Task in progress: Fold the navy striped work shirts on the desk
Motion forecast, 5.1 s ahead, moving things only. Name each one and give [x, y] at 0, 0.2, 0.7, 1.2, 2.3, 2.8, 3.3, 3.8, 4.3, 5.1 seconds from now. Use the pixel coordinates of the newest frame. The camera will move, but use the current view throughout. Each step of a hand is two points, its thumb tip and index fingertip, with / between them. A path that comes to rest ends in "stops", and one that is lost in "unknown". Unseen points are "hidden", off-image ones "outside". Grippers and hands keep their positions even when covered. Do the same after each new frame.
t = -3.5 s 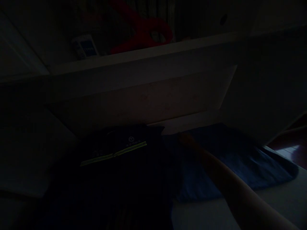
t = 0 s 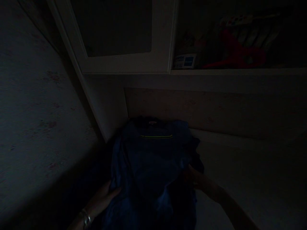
blue short-sleeved work shirt with yellow stripe: [151, 176] [149, 179] [145, 177] [147, 185] [150, 177] [150, 177] [150, 177] [148, 183] [219, 227] [196, 220]
left hand: [120, 183]/[120, 178] [120, 191]/[122, 184] [114, 183]/[115, 177] [104, 184]/[108, 174] [158, 190]/[160, 179] [157, 189]/[161, 180] [157, 189]/[162, 183] [166, 211]/[170, 202] outside [154, 165]/[153, 150]
right hand: [187, 167]/[182, 175] [174, 186]/[173, 188] [172, 173]/[178, 188] [212, 198]/[215, 213] [206, 199]/[206, 209] [205, 199]/[206, 209] [205, 199]/[206, 210] [191, 178]/[188, 183] outside [203, 161]/[201, 155]

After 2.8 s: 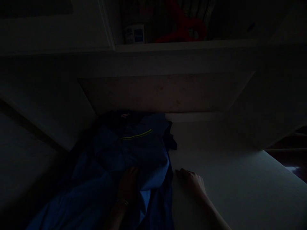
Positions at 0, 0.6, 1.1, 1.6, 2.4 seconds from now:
blue short-sleeved work shirt with yellow stripe: [126, 172] [126, 172] [124, 179] [187, 190] [172, 191]
left hand: [137, 180]/[140, 169] [136, 180]/[141, 173] [143, 198]/[147, 187] outside/[222, 201] [129, 158]/[127, 144]
right hand: [178, 171]/[180, 178] [178, 171]/[180, 179] [165, 158]/[164, 163] [243, 174]/[236, 176] [175, 140]/[173, 135]

